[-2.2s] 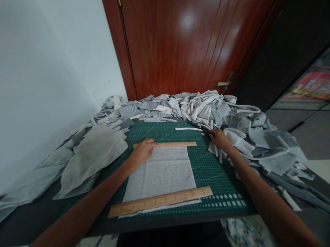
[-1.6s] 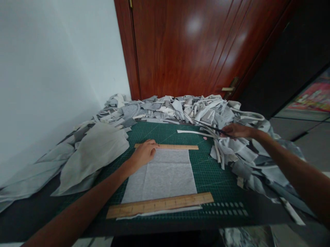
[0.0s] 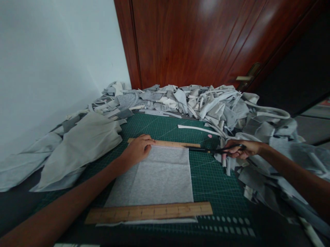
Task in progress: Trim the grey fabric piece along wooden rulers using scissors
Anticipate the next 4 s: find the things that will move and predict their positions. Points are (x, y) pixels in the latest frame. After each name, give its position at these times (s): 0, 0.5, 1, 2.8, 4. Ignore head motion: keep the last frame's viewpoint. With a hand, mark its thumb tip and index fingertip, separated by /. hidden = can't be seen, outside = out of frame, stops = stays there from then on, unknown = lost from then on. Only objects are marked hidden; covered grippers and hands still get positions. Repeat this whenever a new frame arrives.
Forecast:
black scissors: (216, 150) (214, 148) (213, 148) (207, 150) (204, 150)
right hand: (228, 153)/(225, 159) (228, 151)/(226, 156) (226, 150)/(226, 155) (219, 149)/(221, 155) (214, 150)/(216, 155)

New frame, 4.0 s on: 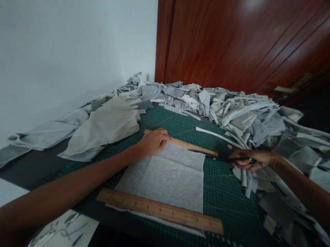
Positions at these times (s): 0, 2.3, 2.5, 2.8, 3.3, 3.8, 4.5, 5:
black scissors: (223, 158) (224, 160) (223, 160) (224, 159) (219, 158) (215, 158) stops
left hand: (163, 140)/(171, 143) (184, 146)/(186, 149) (189, 148)/(190, 150) stops
right hand: (236, 162)/(235, 168) (238, 168)/(237, 171) (238, 168)/(236, 170) (239, 166)/(236, 170) (233, 164)/(231, 168) (229, 164)/(228, 167) (227, 161)/(228, 166) (227, 160)/(227, 166)

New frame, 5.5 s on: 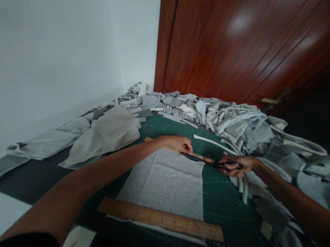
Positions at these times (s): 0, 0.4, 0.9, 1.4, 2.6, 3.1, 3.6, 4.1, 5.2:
black scissors: (211, 163) (205, 161) (204, 161) (204, 162) (199, 158) (194, 157) (193, 157) (193, 158) (189, 157)
left hand: (190, 156)/(190, 157) (192, 157)/(191, 158) (191, 156)/(190, 157) (191, 156)/(190, 158) (192, 155)/(191, 156) (192, 153)/(191, 155) (193, 153)/(190, 155) (192, 153)/(191, 155) (176, 152)/(180, 153)
right hand: (223, 163)/(225, 173) (218, 164)/(218, 170) (216, 162)/(218, 169) (216, 165)/(217, 169) (210, 161)/(211, 167) (206, 160)/(206, 165) (204, 158)/(205, 166) (204, 159)/(205, 165) (196, 156)/(197, 163)

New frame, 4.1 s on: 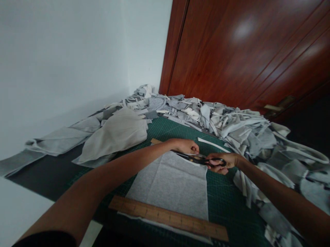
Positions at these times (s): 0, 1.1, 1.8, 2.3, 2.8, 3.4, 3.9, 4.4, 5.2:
black scissors: (199, 160) (195, 158) (189, 157) (188, 158) (186, 155) (178, 153) (177, 153) (175, 152) (226, 153)
thin grey fabric strip: (196, 154) hidden hidden hidden hidden hidden hidden hidden (187, 153)
left hand: (197, 155)/(196, 157) (182, 154)/(186, 155) (174, 173)/(177, 170) (175, 175)/(178, 169) (175, 175)/(179, 169) (175, 176)/(179, 171) (176, 176)/(179, 171) (175, 176)/(179, 170) (168, 152)/(174, 153)
right hand: (210, 162)/(210, 168) (202, 158)/(202, 165) (200, 159)/(201, 165) (200, 161)/(200, 166) (198, 157)/(199, 164) (188, 154)/(190, 161) (187, 156)/(190, 161) (184, 157)/(188, 159) (235, 163)/(229, 156)

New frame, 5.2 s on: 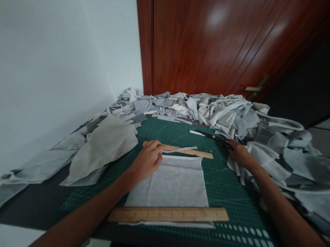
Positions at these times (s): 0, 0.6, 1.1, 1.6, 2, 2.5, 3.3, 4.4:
black scissors: (218, 140) (232, 143) (232, 143) (232, 143) (223, 140) (226, 143) stops
narrow wooden ruler: (178, 150) (178, 150) (178, 150) (178, 150) (178, 150) (176, 149) (180, 144) (173, 157)
thin grey fabric strip: (179, 150) (179, 147) (183, 179) (263, 109) hidden hidden hidden hidden
left hand: (160, 153)/(167, 152) (161, 148)/(158, 153) (180, 179)/(185, 184) (170, 165)/(179, 165) (170, 161)/(177, 161) (157, 154)/(164, 152) (154, 150)/(158, 148) (149, 144)/(154, 148)
right hand: (227, 148)/(221, 143) (209, 150)/(201, 147) (178, 184)/(176, 189) (246, 113)/(260, 100) (225, 147)/(221, 140) (206, 157)/(201, 154) (208, 152)/(205, 150) (210, 161)/(199, 156)

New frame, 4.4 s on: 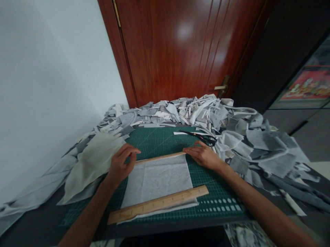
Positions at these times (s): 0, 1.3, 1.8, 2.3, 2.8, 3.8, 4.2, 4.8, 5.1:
narrow wooden ruler: (160, 158) (164, 159) (164, 153) stops
left hand: (134, 151)/(139, 154) (146, 161)/(154, 160) (144, 156)/(152, 155) (145, 156)/(150, 153) (145, 156)/(153, 155) (144, 156)/(153, 155) (145, 152)/(150, 155) (147, 153)/(152, 150) (148, 152)/(152, 153)
right hand: (191, 155)/(182, 153) (182, 160)/(178, 157) (184, 155)/(181, 154) (185, 153)/(182, 152) (186, 151)/(183, 150) (208, 141)/(205, 137) (207, 141)/(203, 138) (208, 142)/(203, 140) (210, 140)/(205, 137)

